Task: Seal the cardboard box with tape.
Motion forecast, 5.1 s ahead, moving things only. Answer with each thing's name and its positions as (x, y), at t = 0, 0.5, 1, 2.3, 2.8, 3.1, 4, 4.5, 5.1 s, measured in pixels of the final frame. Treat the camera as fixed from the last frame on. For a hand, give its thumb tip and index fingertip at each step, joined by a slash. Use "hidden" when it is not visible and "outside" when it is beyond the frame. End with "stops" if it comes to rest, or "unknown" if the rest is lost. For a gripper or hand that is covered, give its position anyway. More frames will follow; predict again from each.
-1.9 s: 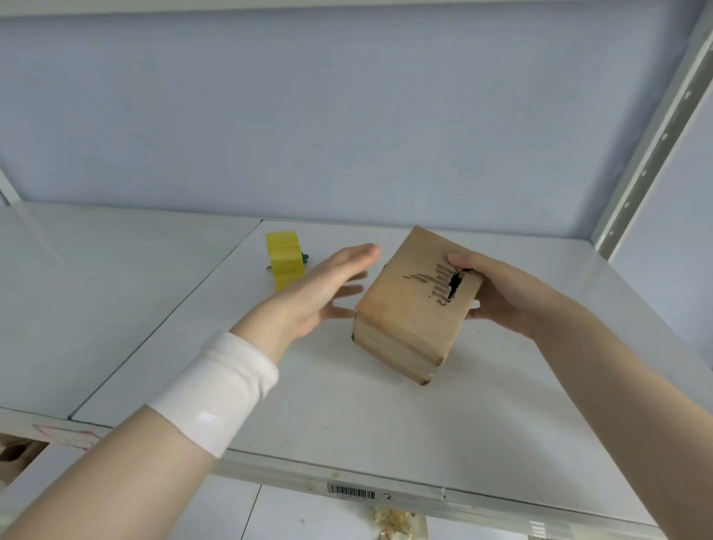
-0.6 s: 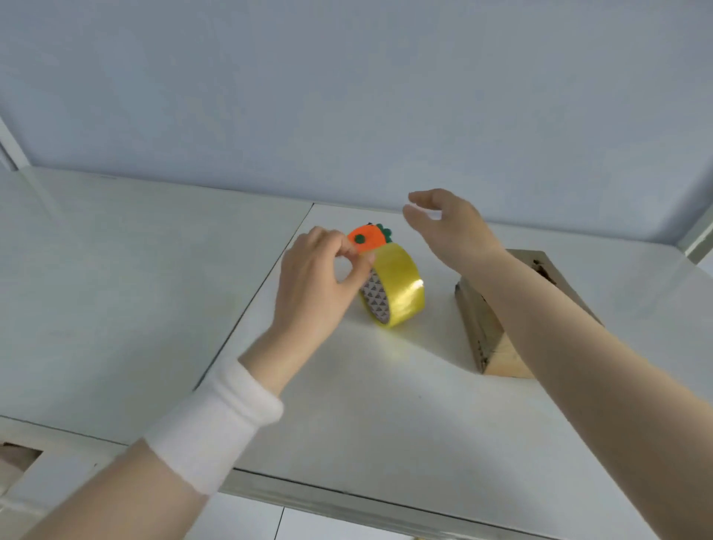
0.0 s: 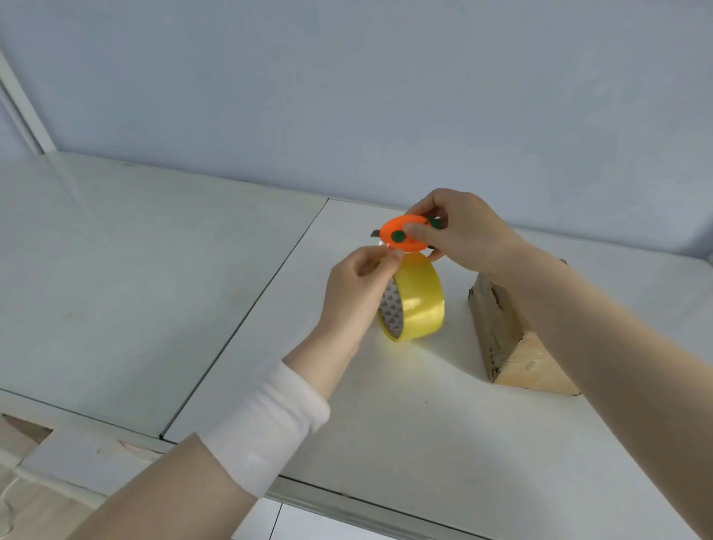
brown cardboard box: (521, 340) (521, 340) (521, 340) (520, 331) (516, 331) (514, 331) (520, 336) (522, 321) (516, 316)
yellow tape roll: (410, 297) (507, 218) (573, 253) (582, 247) (581, 247) (584, 246) (620, 279) (617, 423) (598, 386)
orange carrot-shaped cutter: (407, 234) (554, 155) (593, 348) hidden (640, 351) stops
left hand: (399, 249)/(401, 252) (537, 150)/(526, 167) (599, 175)/(594, 191) (532, 256)/(535, 253) (528, 254)/(527, 253) (536, 255)/(542, 259) (538, 263)/(535, 266) (559, 259)/(546, 268) (598, 292)/(592, 254)
right hand: (400, 224)/(405, 217) (565, 131)/(561, 148) (598, 333)/(601, 340) (602, 213)/(592, 247) (600, 213)/(593, 240) (602, 213)/(596, 242) (628, 240)/(615, 269) (626, 371)/(597, 387) (607, 335)/(587, 357)

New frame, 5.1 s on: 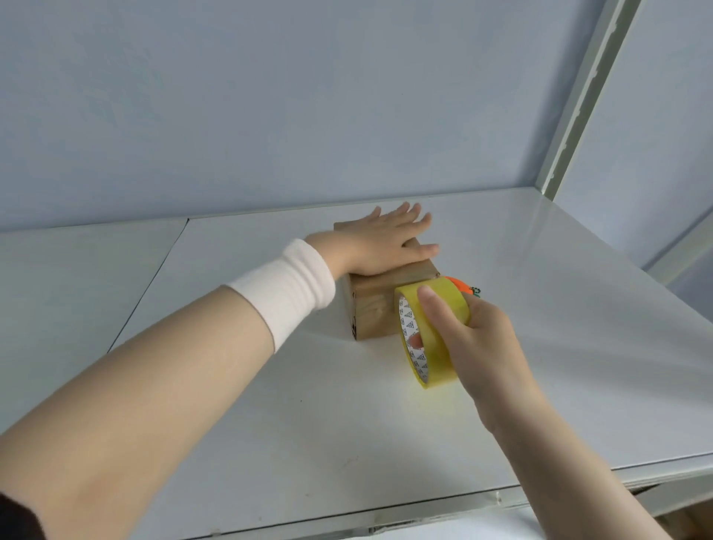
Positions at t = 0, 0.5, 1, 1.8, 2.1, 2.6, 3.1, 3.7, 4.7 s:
brown cardboard box: (381, 285) (377, 277) (369, 265) (380, 261) (377, 240) stops
yellow tape roll: (431, 332) (427, 320) (420, 296) (428, 313) (429, 313) (418, 310) (423, 310) (426, 311) (400, 324)
orange carrot-shaped cutter: (461, 287) (461, 287) (461, 287) (461, 287) (461, 287) (461, 287) (452, 246) (412, 244) (398, 234)
left hand: (430, 244)/(425, 210) (453, 251)/(447, 228) (432, 241)/(435, 222) (434, 213)/(422, 199) (404, 244)/(386, 275) (404, 260)/(401, 268) (398, 265)/(399, 272) (398, 265)/(397, 272) (379, 271)/(387, 274)
right hand: (420, 286)/(411, 310) (415, 278)/(407, 294) (411, 252)/(403, 276) (429, 283)/(420, 301) (425, 281)/(418, 304) (461, 267)/(481, 276) (437, 247)/(443, 229) (405, 253)/(388, 246) (379, 233)/(383, 219)

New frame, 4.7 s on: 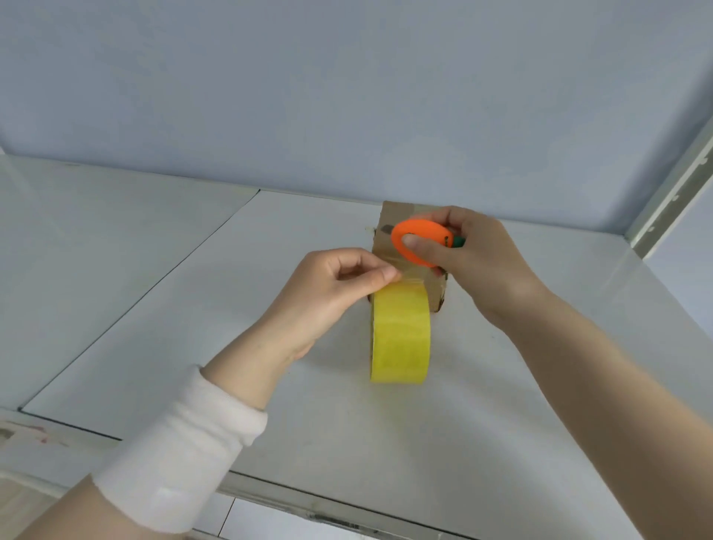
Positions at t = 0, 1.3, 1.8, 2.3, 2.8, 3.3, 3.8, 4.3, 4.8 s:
brown cardboard box: (410, 256) (410, 256) (406, 274) (401, 289) (403, 289) (402, 284) (421, 293) (415, 295) (415, 295)
yellow tape roll: (400, 331) (259, 284) (285, 242) (285, 242) (285, 242) (285, 242) (285, 242) (266, 265) (238, 292)
orange carrot-shaped cutter: (423, 242) (299, 240) (321, 246) (321, 246) (321, 246) (321, 246) (321, 246) (301, 246) (257, 238)
left hand: (390, 273)/(397, 277) (267, 224)/(246, 217) (410, 248)/(418, 239) (416, 243)/(417, 217) (404, 234)/(411, 213) (404, 236)/(387, 234) (412, 269)/(379, 235) (282, 200)/(280, 207) (235, 252)/(249, 235)
right hand: (401, 236)/(407, 223) (304, 187)/(316, 181) (432, 246)/(454, 265) (415, 256)/(419, 220) (410, 244)/(409, 214) (422, 234)/(430, 202) (443, 259)/(455, 228) (335, 187)/(350, 169) (245, 214)/(244, 226)

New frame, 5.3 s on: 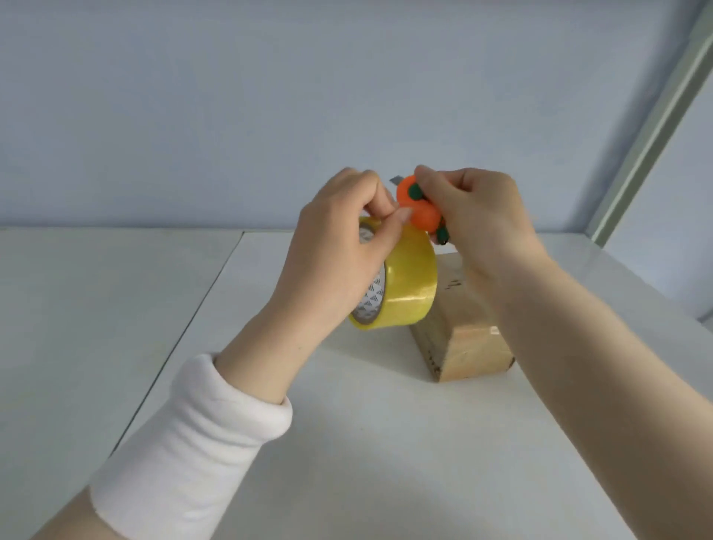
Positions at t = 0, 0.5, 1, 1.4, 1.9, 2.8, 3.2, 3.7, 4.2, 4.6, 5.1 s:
brown cardboard box: (466, 323) (466, 323) (466, 323) (466, 323) (466, 323) (466, 323) (461, 322) (463, 324) (469, 313) (490, 307) (462, 254)
yellow tape roll: (394, 274) (480, 250) (491, 250) (487, 242) (469, 238) (473, 240) (479, 243) (481, 247) (534, 417) (536, 395) (470, 188)
orange carrot-shaped cutter: (421, 205) (555, 323) (539, 342) stops
left hand: (406, 205)/(385, 220) (466, 161)/(462, 177) (462, 177)/(465, 191) (451, 229)/(451, 227) (435, 250)/(435, 246) (428, 250)/(427, 261) (428, 251)/(430, 255) (426, 260)/(428, 265) (455, 251)/(447, 256) (480, 338)/(494, 276) (467, 240)/(430, 187)
right hand: (414, 167)/(412, 193) (540, 298)/(541, 310) (573, 244)/(532, 258) (512, 224)/(493, 239) (472, 219)/(462, 241) (478, 218)/(462, 242) (489, 219)/(474, 241) (477, 230)/(466, 246) (529, 355)/(518, 390) (531, 339)/(512, 365) (481, 147)/(456, 177)

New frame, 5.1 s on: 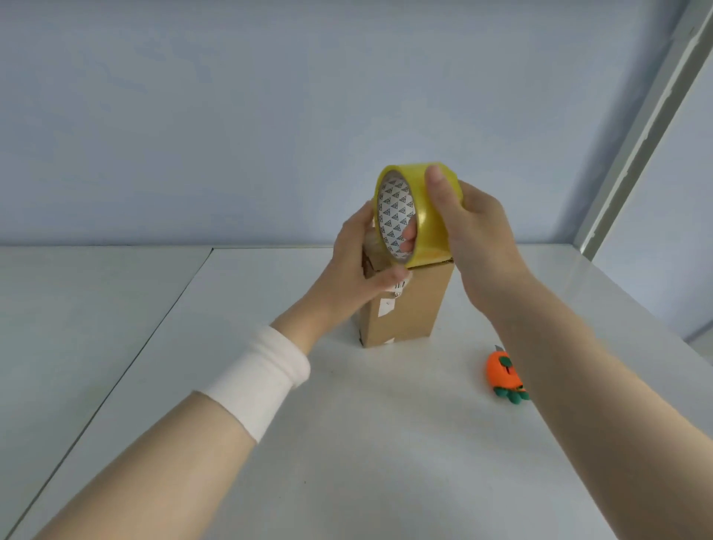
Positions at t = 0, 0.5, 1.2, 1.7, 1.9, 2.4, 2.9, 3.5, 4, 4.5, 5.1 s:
brown cardboard box: (403, 289) (387, 291) (390, 325) (384, 328) (387, 315) (393, 324) (408, 296) (402, 289) (400, 293) (390, 325) (387, 325)
yellow tape roll: (417, 214) (440, 269) (412, 268) (428, 300) (441, 375) (432, 402) (437, 215) (442, 217) (453, 301) (401, 239) (433, 295)
left hand: (418, 269)/(387, 207) (400, 263)/(382, 217) (353, 248)/(353, 254) (359, 261)/(374, 255) (358, 258)/(375, 248) (395, 367)/(401, 304) (409, 260)/(393, 217) (391, 246)/(390, 227) (398, 246)/(394, 234) (362, 245)/(362, 270) (371, 253)/(363, 274)
right hand: (427, 169)/(404, 200) (457, 240)/(442, 278) (421, 250)/(409, 257) (440, 269)/(425, 307) (435, 340)/(434, 377) (428, 361)/(423, 391) (435, 170)/(412, 204) (450, 189)/(437, 217) (448, 282)/(438, 294) (401, 210)/(391, 232) (451, 250)/(443, 286)

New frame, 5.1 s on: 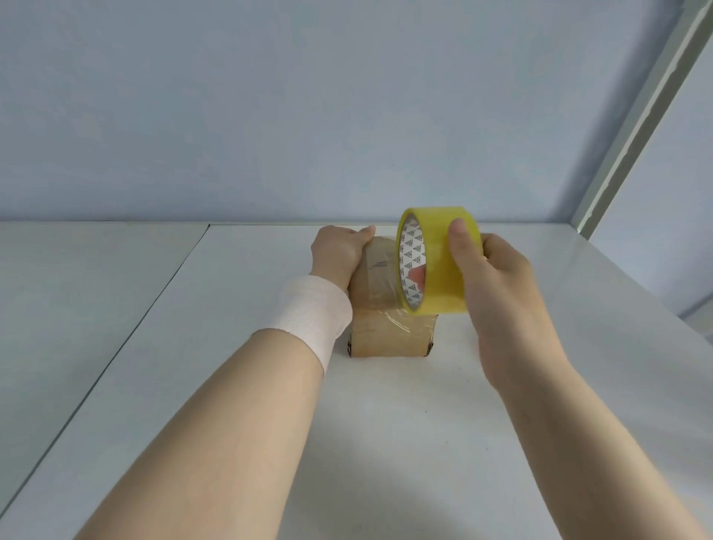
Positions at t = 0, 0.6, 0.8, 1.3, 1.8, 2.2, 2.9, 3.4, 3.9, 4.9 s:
brown cardboard box: (388, 298) (397, 291) (396, 291) (382, 269) (396, 247) stops
yellow tape roll: (438, 261) (451, 370) (445, 376) (424, 324) (435, 337) (427, 326) (430, 329) (432, 328) (431, 327) (403, 324)
orange carrot-shaped cutter: (508, 346) (508, 346) (508, 346) (508, 346) (508, 346) (483, 314) (447, 266) (435, 251) (426, 262) (430, 248)
left hand: (372, 227)/(364, 248) (367, 227)/(354, 245) (368, 223)/(366, 244) (436, 268)/(427, 225) (391, 245)/(380, 263) (403, 278)/(407, 293) (409, 278)/(406, 279) (416, 278)/(414, 281) (414, 280)/(411, 280) (398, 271)/(401, 274)
right hand: (457, 216)/(448, 252) (455, 334)/(436, 362) (446, 341)/(436, 370) (419, 294)/(406, 317) (422, 295)/(409, 322) (468, 294)/(460, 312) (428, 276)/(421, 258) (422, 259)/(411, 245) (412, 272)/(404, 255) (407, 239)/(412, 228)

